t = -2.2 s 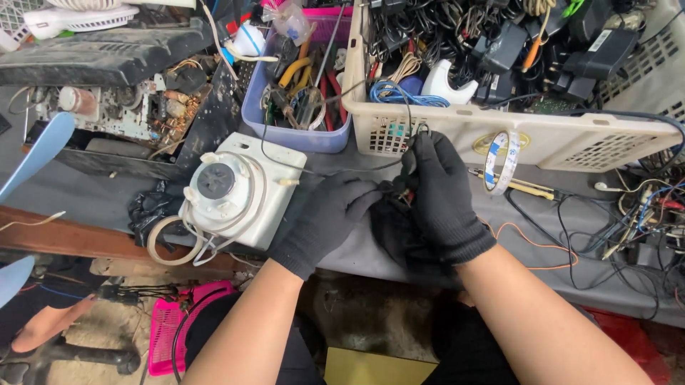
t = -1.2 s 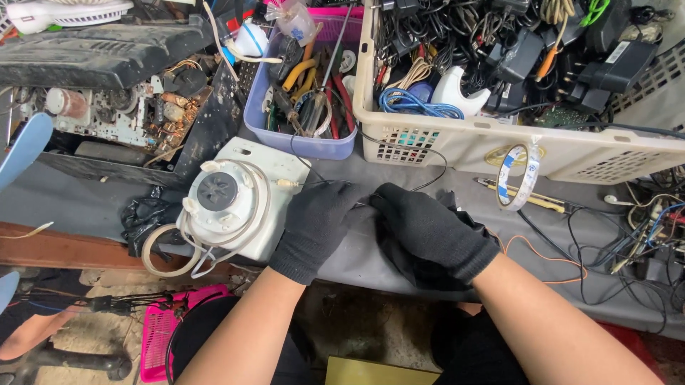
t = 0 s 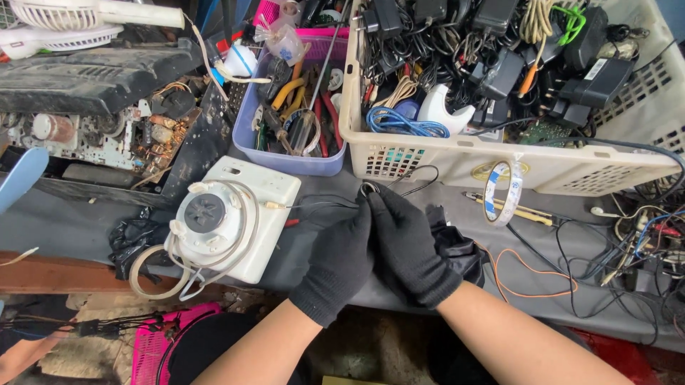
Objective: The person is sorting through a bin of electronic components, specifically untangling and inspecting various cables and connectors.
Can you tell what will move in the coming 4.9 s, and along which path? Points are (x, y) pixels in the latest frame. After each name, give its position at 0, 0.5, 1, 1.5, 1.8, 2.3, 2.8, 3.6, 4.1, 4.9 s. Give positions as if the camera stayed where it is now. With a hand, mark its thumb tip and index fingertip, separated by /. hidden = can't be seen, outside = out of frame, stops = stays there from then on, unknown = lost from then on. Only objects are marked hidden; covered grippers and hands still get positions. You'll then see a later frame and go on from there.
black RCA cable with red and white plugs: (367, 192) (366, 194) (399, 186) (364, 199) (361, 201) (367, 192) (368, 190) (371, 195) (370, 191) (410, 188)
left hand: (364, 245)/(364, 199) (362, 245)/(364, 209) (385, 225)/(383, 198) (371, 225)/(362, 222) (357, 213)/(350, 213) (352, 201)/(354, 196) (356, 206)/(358, 191) (361, 226)/(366, 214) (361, 233)/(363, 221) (380, 226)/(376, 224)
right hand: (368, 194)/(362, 185) (365, 189)/(363, 180) (405, 168)/(390, 176) (368, 192)/(361, 186) (361, 204)/(359, 202) (372, 195)/(365, 188) (364, 195)/(360, 184) (359, 200)/(358, 178) (359, 198)/(357, 182) (412, 161)/(396, 158)

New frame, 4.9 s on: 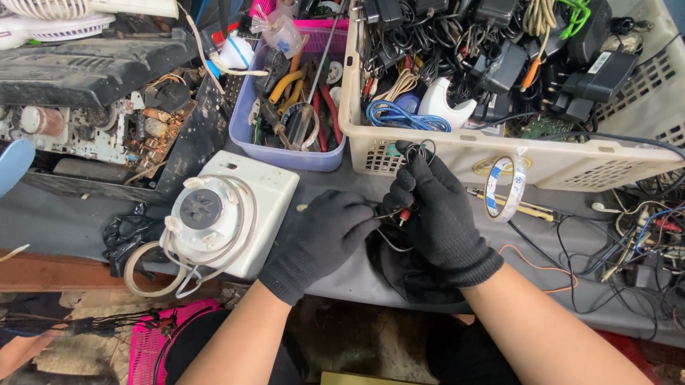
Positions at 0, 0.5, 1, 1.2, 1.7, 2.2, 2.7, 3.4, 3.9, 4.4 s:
black RCA cable with red and white plugs: (412, 182) (393, 199) (394, 200) (405, 188) (350, 212) (353, 209) (374, 184) (373, 185) (372, 190) (369, 191)
left hand: (380, 220)/(376, 219) (359, 211)/(362, 205) (356, 215)/(354, 207) (358, 220)/(352, 211) (344, 202)/(344, 200) (345, 198)/(340, 191) (361, 194)/(351, 187) (355, 184)/(359, 188) (364, 189)/(366, 183) (361, 192)/(357, 182)
right hand: (414, 154)/(398, 151) (391, 169)/(379, 175) (388, 173)/(377, 181) (406, 164)/(398, 172) (343, 210)/(335, 191) (331, 207)/(325, 187) (363, 177)/(360, 168) (381, 191)/(376, 166) (371, 183)/(366, 155) (370, 183)/(367, 173)

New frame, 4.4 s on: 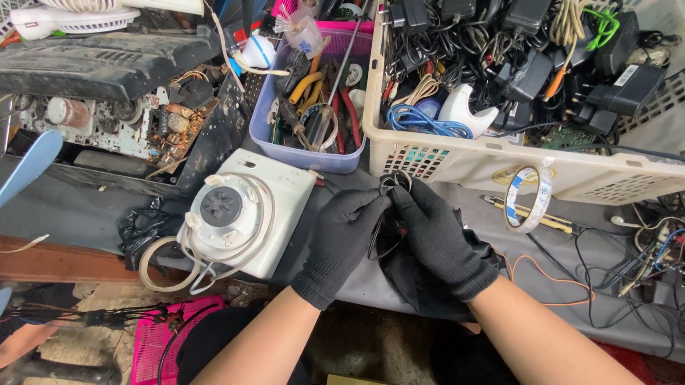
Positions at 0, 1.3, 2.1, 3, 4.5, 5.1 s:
black RCA cable with red and white plugs: (390, 198) (390, 220) (385, 217) (395, 208) (419, 182) (388, 197)
left hand: (383, 198)/(379, 188) (388, 220)/(392, 221) (386, 207)/(395, 206) (396, 216)/(405, 185) (385, 202)/(371, 220) (385, 198)/(385, 211)
right hand: (392, 190)/(388, 180) (370, 247)/(358, 229) (365, 238)/(359, 232) (367, 225)/(362, 213) (417, 176)/(412, 184) (387, 194)/(375, 187)

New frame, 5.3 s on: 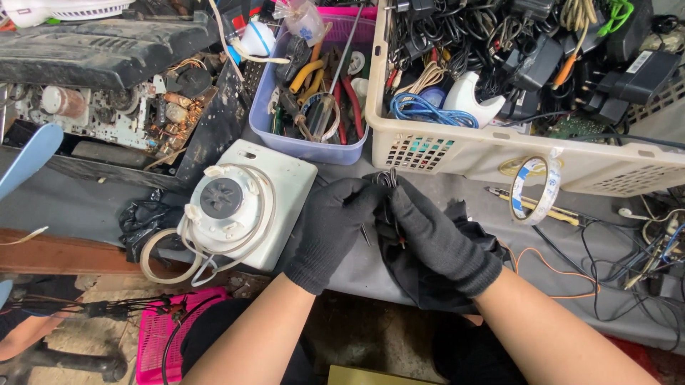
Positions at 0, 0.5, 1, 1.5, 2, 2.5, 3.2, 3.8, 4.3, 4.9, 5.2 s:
black RCA cable with red and white plugs: (389, 190) (409, 171) (388, 184) (402, 180) (385, 194) (385, 203) (417, 181) (394, 191) (398, 191) (396, 188) (391, 188)
left hand: (381, 190)/(382, 198) (405, 205)/(407, 182) (384, 189)/(377, 178) (393, 191)/(392, 183) (385, 178)/(383, 187) (376, 185)/(368, 198) (401, 208)/(394, 197) (392, 214)/(383, 211) (376, 193)/(374, 185) (380, 193)/(387, 187) (391, 205)/(385, 179)
right hand: (384, 193)/(372, 187) (402, 164)/(396, 165) (382, 185)/(383, 175) (405, 173)/(397, 182) (376, 190)/(373, 178) (372, 190)/(359, 188) (411, 161)/(396, 171) (385, 194)/(388, 192) (382, 203)/(384, 221) (390, 182)/(391, 173) (378, 186)/(382, 173)

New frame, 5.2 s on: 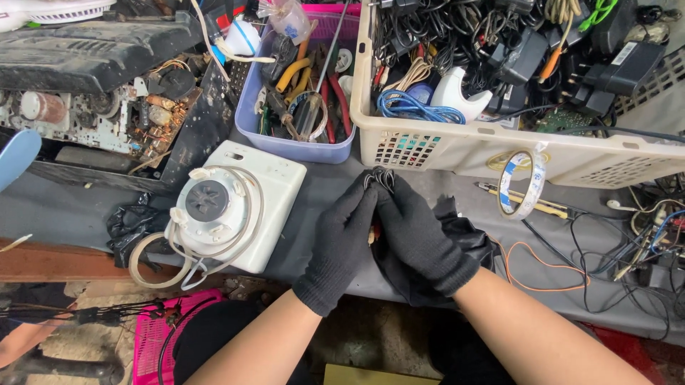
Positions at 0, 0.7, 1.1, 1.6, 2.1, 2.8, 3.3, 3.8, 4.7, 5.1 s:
black RCA cable with red and white plugs: (378, 185) (370, 199) (371, 198) (382, 221) (377, 240) (359, 238) (361, 227) (364, 216) (454, 229) (574, 207)
black cloth: (433, 262) (433, 262) (433, 262) (433, 262) (428, 263) (447, 241) (420, 256) (425, 272) (461, 268) (461, 268)
left hand: (378, 202)/(372, 176) (389, 213)/(389, 189) (390, 200)/(386, 183) (369, 237)/(397, 194) (364, 248)/(362, 235) (361, 229)/(349, 240) (360, 230)/(350, 233) (365, 216)/(350, 228) (467, 246)/(454, 224) (508, 211)/(488, 185)
right hand: (364, 183)/(370, 171) (365, 197)/(354, 213) (370, 190)/(374, 218) (367, 229)/(371, 225) (377, 245)/(376, 223) (363, 239)/(374, 235) (363, 238)/(355, 218) (359, 221)/(349, 198) (476, 243)/(468, 216) (604, 220)/(589, 202)

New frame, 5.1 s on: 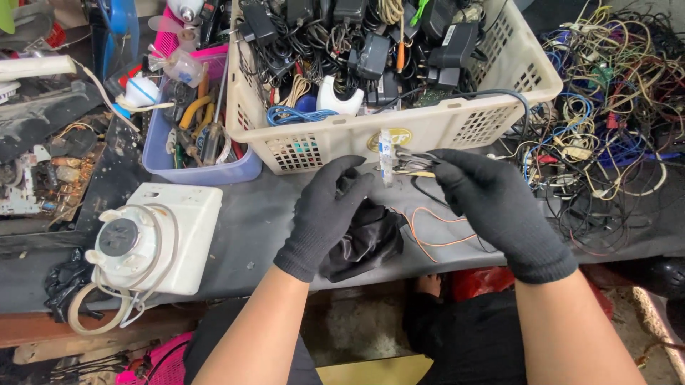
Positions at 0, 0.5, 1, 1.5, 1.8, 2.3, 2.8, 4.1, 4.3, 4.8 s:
black RCA cable with red and white plugs: (415, 164) (435, 147) (410, 160) (385, 156) (358, 161) (342, 166) (349, 164) (338, 161) (332, 168) (285, 198)
white and blue tape roll: (385, 157) (385, 150) (376, 155) (375, 176) (352, 188) (344, 193) (351, 190) (341, 191) (336, 195) (297, 225)
left hand: (374, 181)/(363, 164) (396, 171)/(391, 172) (359, 170)/(358, 159) (369, 194)/(369, 198) (346, 203)/(346, 221) (342, 208)/(340, 201) (356, 211)/(353, 203) (343, 201)/(345, 199) (334, 210)/(337, 213) (284, 205)/(286, 171)
right hand: (435, 168)/(427, 157) (448, 149)/(445, 146) (424, 157)/(418, 150) (398, 161)/(393, 155) (371, 166)/(369, 156) (354, 167)/(347, 159) (367, 167)/(354, 160) (347, 163)/(337, 158) (341, 165)/(331, 159) (277, 183)/(270, 181)

